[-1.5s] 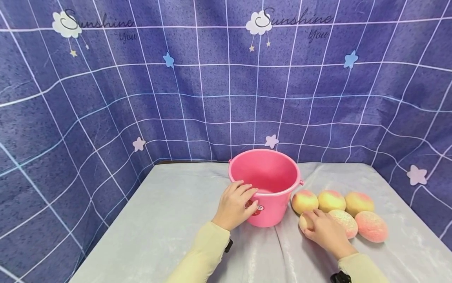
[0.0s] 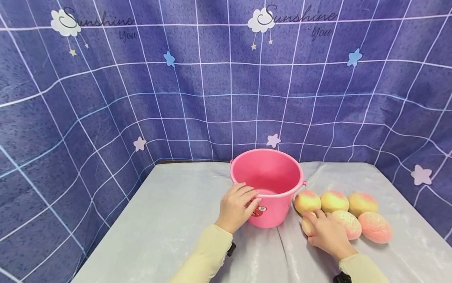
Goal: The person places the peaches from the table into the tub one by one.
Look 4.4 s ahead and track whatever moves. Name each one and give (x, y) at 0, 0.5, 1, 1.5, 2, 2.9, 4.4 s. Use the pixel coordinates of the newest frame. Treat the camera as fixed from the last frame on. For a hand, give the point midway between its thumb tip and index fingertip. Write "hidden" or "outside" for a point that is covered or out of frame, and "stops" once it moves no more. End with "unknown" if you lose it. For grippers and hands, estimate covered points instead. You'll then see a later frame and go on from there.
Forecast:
pale yellow-pink peach: (314, 224) (313, 223) (312, 223) (312, 224) (313, 223) (315, 216) (325, 200)
right hand: (302, 228) (302, 226) (302, 226) (304, 227) (304, 223) (307, 216) (317, 200)

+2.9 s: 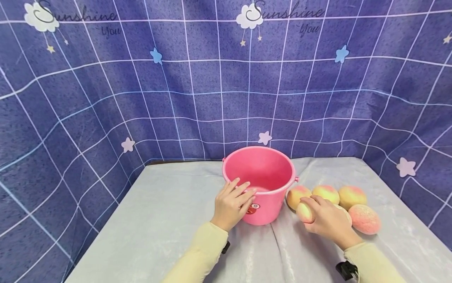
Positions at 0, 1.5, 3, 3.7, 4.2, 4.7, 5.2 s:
pale yellow-pink peach: (307, 212) (316, 196) (319, 184) (315, 179) (311, 173) (305, 167) (300, 161)
right hand: (299, 212) (309, 196) (310, 187) (304, 182) (301, 174) (297, 169) (291, 163)

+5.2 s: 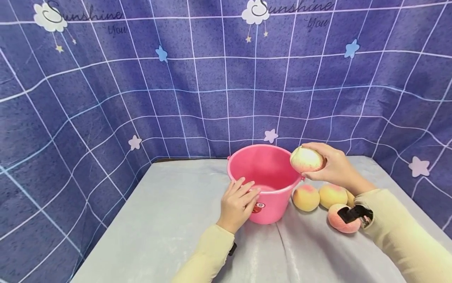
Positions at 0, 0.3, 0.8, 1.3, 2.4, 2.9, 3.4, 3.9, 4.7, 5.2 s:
pale yellow-pink peach: (307, 160) (301, 160) (291, 163) (279, 163) (270, 171) (268, 169) (266, 172) (271, 189) hidden hidden
right hand: (298, 162) (293, 160) (282, 163) (270, 164) (262, 172) (261, 170) (259, 174) (261, 169) (270, 176) (285, 169)

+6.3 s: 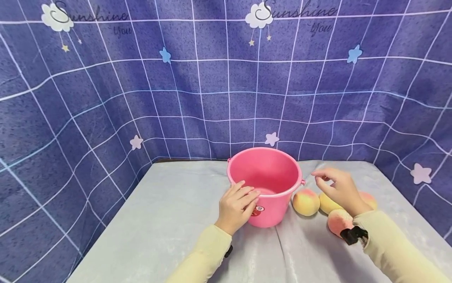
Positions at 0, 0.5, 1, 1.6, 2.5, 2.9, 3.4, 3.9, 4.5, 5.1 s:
right hand: (310, 177) (308, 189) (311, 200) (321, 211) (325, 223) (325, 226) (329, 234) (330, 233) (330, 226) (330, 223)

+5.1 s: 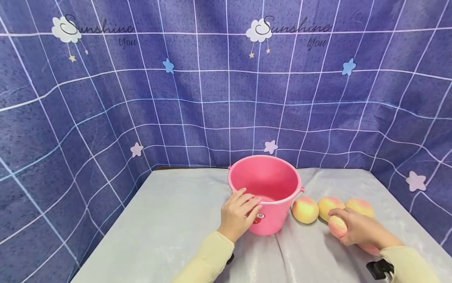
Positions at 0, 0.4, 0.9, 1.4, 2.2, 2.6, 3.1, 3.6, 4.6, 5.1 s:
pink speckled peach: (339, 226) (337, 226) (340, 224) (335, 217) (332, 217) (336, 214) (337, 208) (335, 207) (326, 199) (321, 197)
right hand: (330, 229) (328, 228) (329, 226) (325, 219) (321, 218) (324, 216) (326, 210) (325, 208) (317, 202) (312, 200)

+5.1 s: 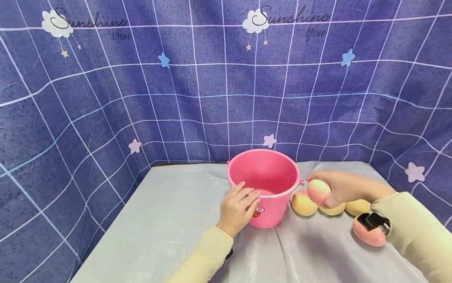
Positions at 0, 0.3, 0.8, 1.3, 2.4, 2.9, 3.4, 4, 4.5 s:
pink speckled peach: (320, 191) (315, 188) (311, 183) (304, 179) (282, 169) (273, 172) (270, 173) (266, 173) (262, 171)
right hand: (310, 194) (306, 191) (298, 185) (293, 181) (273, 172) (265, 174) (263, 176) (260, 176) (258, 174)

